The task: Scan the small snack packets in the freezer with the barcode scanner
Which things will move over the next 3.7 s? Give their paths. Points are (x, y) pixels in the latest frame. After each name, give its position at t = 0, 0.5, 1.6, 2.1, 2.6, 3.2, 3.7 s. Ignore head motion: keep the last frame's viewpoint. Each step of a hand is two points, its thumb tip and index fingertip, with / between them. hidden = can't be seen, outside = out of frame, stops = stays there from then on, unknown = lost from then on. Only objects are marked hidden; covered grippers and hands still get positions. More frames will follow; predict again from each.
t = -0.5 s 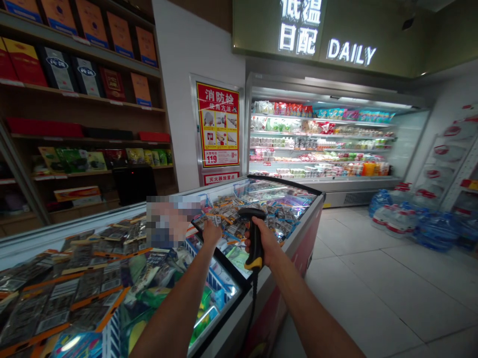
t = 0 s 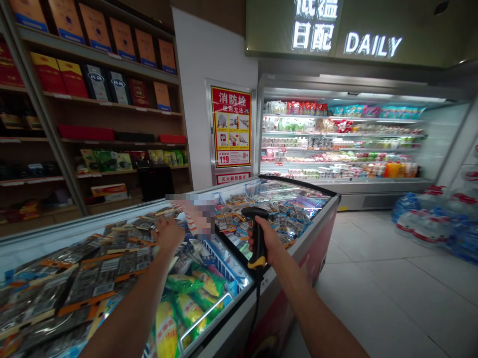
black and yellow barcode scanner: (258, 237) (258, 238) (263, 236) (268, 235) (266, 233) (264, 233) (266, 230)
small snack packet with white label: hidden (181, 225) (222, 216) (218, 224) (214, 231) (229, 213) (232, 211)
left hand: (176, 226)/(174, 218) (185, 230)/(183, 228) (220, 219)/(218, 220) unknown
right hand: (256, 217)/(252, 225) (256, 219)/(252, 226) (262, 217)/(257, 225) (267, 217)/(261, 224) (264, 216)/(259, 223) (264, 213)/(258, 222) (267, 211)/(258, 218)

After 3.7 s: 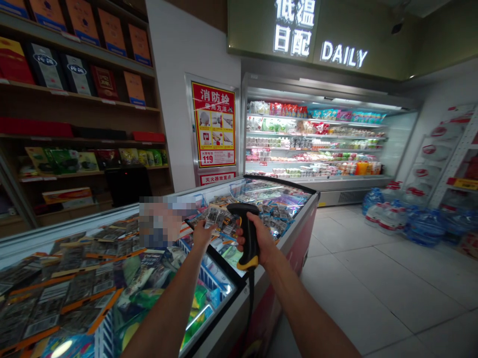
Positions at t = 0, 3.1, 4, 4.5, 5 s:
black and yellow barcode scanner: (248, 234) (219, 248) (255, 233) (239, 239) (229, 239)
bunch of dark orange-edged snack packets: (52, 298) (52, 298) (52, 298) (52, 298) (71, 305)
gold and black snack packet: hidden outside hidden hidden (30, 312)
left hand: (214, 224)/(211, 222) (187, 236)/(189, 228) unknown
right hand: (248, 214)/(239, 222) (218, 228)/(213, 237) (254, 215)/(249, 222) (237, 221)/(232, 227) (227, 222)/(223, 228)

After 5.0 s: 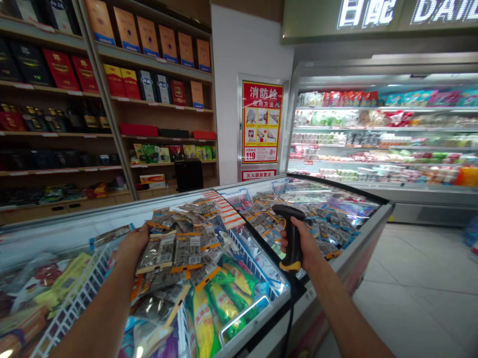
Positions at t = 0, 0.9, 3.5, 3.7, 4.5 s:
black and yellow barcode scanner: (292, 236) (316, 252) (304, 246) (302, 249) (298, 247)
bunch of dark orange-edged snack packets: (176, 257) (209, 255) stops
gold and black snack packet: (152, 254) (161, 247) stops
left hand: (152, 224)/(146, 230) (257, 248)/(257, 243) unknown
right hand: (290, 218)/(284, 223) (314, 232)/(308, 240) (304, 226)/(298, 234) (301, 228)/(295, 235) (297, 227)/(291, 234)

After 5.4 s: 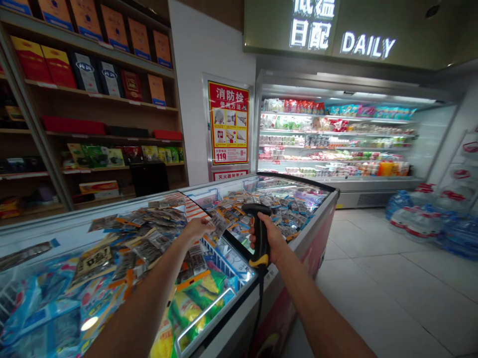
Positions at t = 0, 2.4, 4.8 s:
left hand: (215, 228)/(213, 229) (192, 257)/(198, 248) unknown

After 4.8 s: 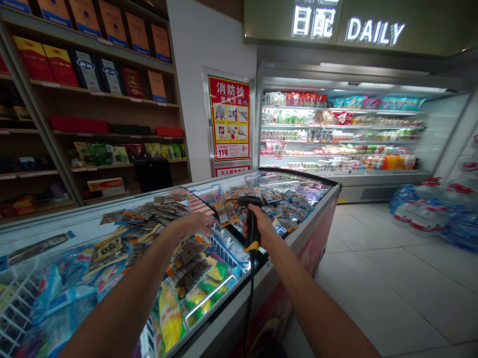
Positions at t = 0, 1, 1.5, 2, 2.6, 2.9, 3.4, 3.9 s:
black and yellow barcode scanner: (252, 222) (262, 223) (262, 224) (261, 225) (259, 225) (257, 223) (264, 219) (270, 218)
clear orange-edged snack packet: hidden (210, 220) (217, 228) (222, 224) (227, 219) (225, 208) (221, 203) (233, 200)
right hand: (250, 205)/(246, 213) (261, 205)/(256, 212) (261, 205)/(257, 213) (260, 205)/(256, 213) (258, 206)/(251, 213) (256, 202)/(249, 211) (263, 199)/(257, 208) (270, 201)/(264, 208)

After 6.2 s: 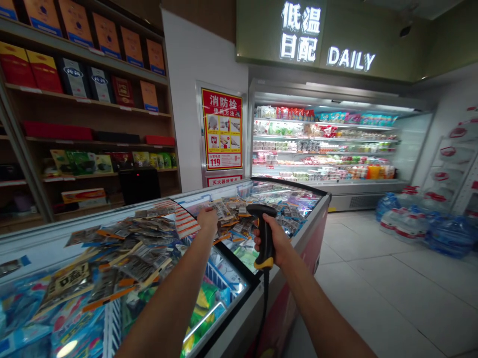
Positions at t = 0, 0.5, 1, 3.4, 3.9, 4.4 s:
black and yellow barcode scanner: (264, 235) (264, 240) (245, 244) (268, 236) (254, 243) (231, 244)
right hand: (263, 214)/(257, 223) (263, 219)/(257, 228) (244, 223)/(238, 232) (268, 216)/(262, 224) (253, 221)/(248, 230) (229, 222)/(224, 233)

